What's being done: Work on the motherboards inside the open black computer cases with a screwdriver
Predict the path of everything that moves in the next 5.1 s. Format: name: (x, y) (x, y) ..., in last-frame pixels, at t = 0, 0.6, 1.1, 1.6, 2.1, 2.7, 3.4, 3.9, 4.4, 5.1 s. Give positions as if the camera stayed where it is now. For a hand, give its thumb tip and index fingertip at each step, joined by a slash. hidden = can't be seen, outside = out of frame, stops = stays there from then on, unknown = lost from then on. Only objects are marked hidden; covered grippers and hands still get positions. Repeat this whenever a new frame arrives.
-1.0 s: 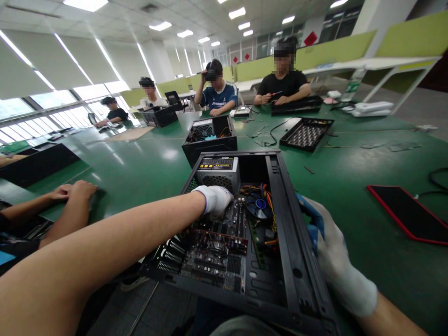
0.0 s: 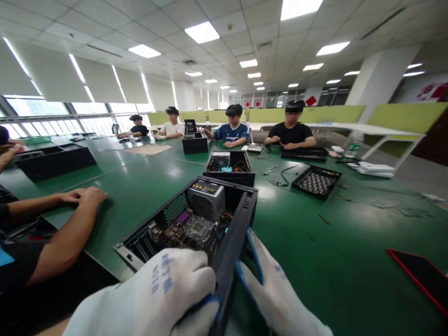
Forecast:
black computer case with dark motherboard: (193, 238) (138, 202) (100, 200) stops
black computer case with green motherboard: (229, 167) (229, 167) (225, 180) (238, 227) (259, 277) (268, 292) (266, 288) (268, 290) (267, 291) (266, 286)
CPU cooler with turquoise fan: (225, 169) (225, 169) (225, 169) (225, 169) (225, 169) (245, 244) (244, 246) (244, 246) (243, 240) (270, 239)
left hand: (216, 291)/(206, 303) (183, 283)/(185, 288) (187, 278)/(187, 286) (184, 272)/(186, 277) (242, 335)/outside (240, 334)/outside (240, 334)/outside outside outside outside
right hand: (240, 262)/(249, 229) (181, 192)/(189, 182) (228, 185)/(233, 182) (252, 264)/(257, 261) outside (262, 266)/(263, 273) (260, 267)/(262, 269) (258, 268)/(256, 273) (252, 262)/(249, 265) (279, 266)/(277, 263)

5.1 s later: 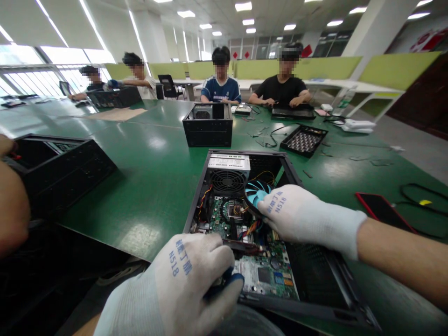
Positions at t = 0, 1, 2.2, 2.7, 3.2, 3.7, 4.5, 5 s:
CPU cooler with turquoise fan: (259, 195) (259, 187) (262, 183) (263, 181) (263, 184) stops
left hand: (234, 277)/(225, 281) (234, 277)/(225, 281) (234, 276)/(224, 280) (236, 275)/(228, 281) (232, 272)/(227, 280) (233, 272)/(229, 278) (240, 266)/(231, 266) (236, 217)/(242, 207)
right hand: (269, 216)/(266, 214) (273, 196)/(272, 196) (272, 184)/(279, 186) (262, 184)/(270, 179) (267, 236)/(254, 222) (269, 229)/(268, 228) (267, 220)/(267, 216) (334, 194)/(328, 186)

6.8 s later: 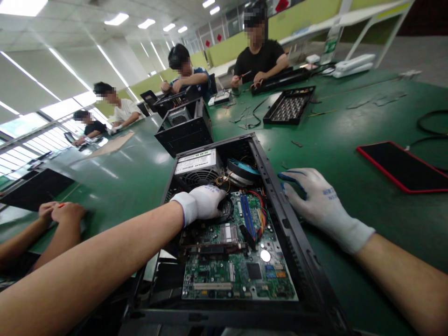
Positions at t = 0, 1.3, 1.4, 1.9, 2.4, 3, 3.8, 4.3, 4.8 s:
black computer case with green motherboard: (227, 231) (225, 223) (225, 221) (154, 210) (110, 199) (68, 208) stops
black computer case with purple-port motherboard: (184, 129) (184, 129) (184, 129) (184, 129) (184, 129) (181, 134) (187, 152) (189, 179) (217, 223)
left hand: (219, 212)/(221, 201) (226, 218)/(225, 196) (221, 219)/(218, 204) (164, 292)/(179, 268) (194, 220)/(197, 216) (198, 212)/(197, 209) (193, 208)/(193, 207) (150, 241)/(147, 244) (183, 272)/(176, 277)
right hand: (284, 184)/(281, 175) (292, 199)/(280, 178) (287, 201)/(279, 179) (173, 192)/(180, 169) (124, 181)/(129, 173) (183, 136)/(184, 126) (181, 153)/(190, 146) (206, 213)/(212, 202) (243, 306)/(236, 286)

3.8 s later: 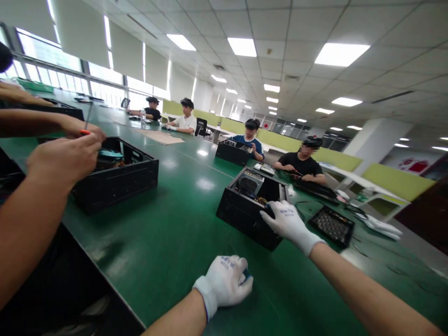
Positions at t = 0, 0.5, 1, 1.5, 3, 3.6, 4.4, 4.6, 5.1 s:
black computer case with purple-port motherboard: (252, 206) (302, 262) outside outside outside outside stops
CPU cooler with dark blue fan: hidden (301, 250) (301, 250) (301, 250) (317, 275) (340, 295) (323, 288) (321, 286) (315, 281)
left hand: (251, 279)/(243, 273) outside outside outside outside outside (285, 332)/(286, 300) (285, 328)/(289, 300) (287, 319)/(283, 301)
right hand: (262, 211)/(268, 209) (340, 334)/(333, 316) outside unknown

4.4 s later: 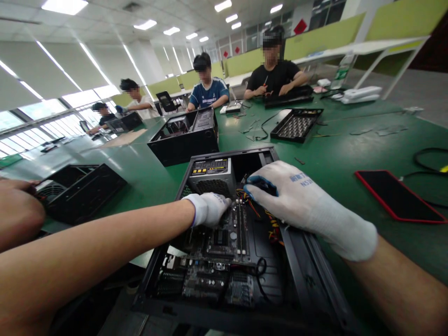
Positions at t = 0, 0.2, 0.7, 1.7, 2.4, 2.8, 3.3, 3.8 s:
black computer case with purple-port motherboard: (238, 243) (238, 243) (238, 243) (238, 243) (238, 243) (234, 236) (202, 216) hidden
left hand: (218, 226)/(227, 208) (217, 224)/(229, 206) (219, 219)/(224, 209) (220, 219)/(223, 209) (219, 226)/(227, 212) (234, 212)/(230, 202) (179, 268)/(171, 268) (186, 255)/(187, 249)
right hand: (247, 187)/(251, 185) (248, 186)/(251, 183) (248, 187)/(251, 184) (247, 187)/(251, 185) (248, 187)/(251, 184) (278, 187)/(287, 164) (261, 193)/(270, 173) unknown

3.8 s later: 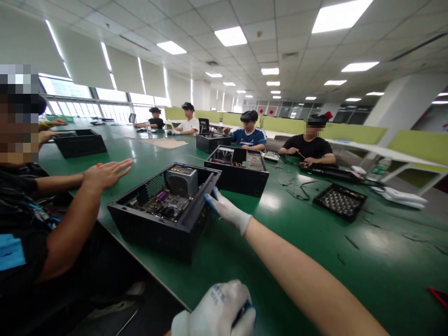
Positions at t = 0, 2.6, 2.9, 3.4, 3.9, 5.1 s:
black computer case with blue motherboard: (238, 170) (288, 292) stops
CPU cooler with silver heatsink: hidden (273, 250) (263, 244) (266, 244) (270, 245) (316, 232)
left hand: (248, 312)/(245, 302) (288, 238)/(279, 237) (276, 234)/(266, 230) (267, 232)/(262, 225) (275, 261)/(259, 230) (291, 230)/(283, 221)

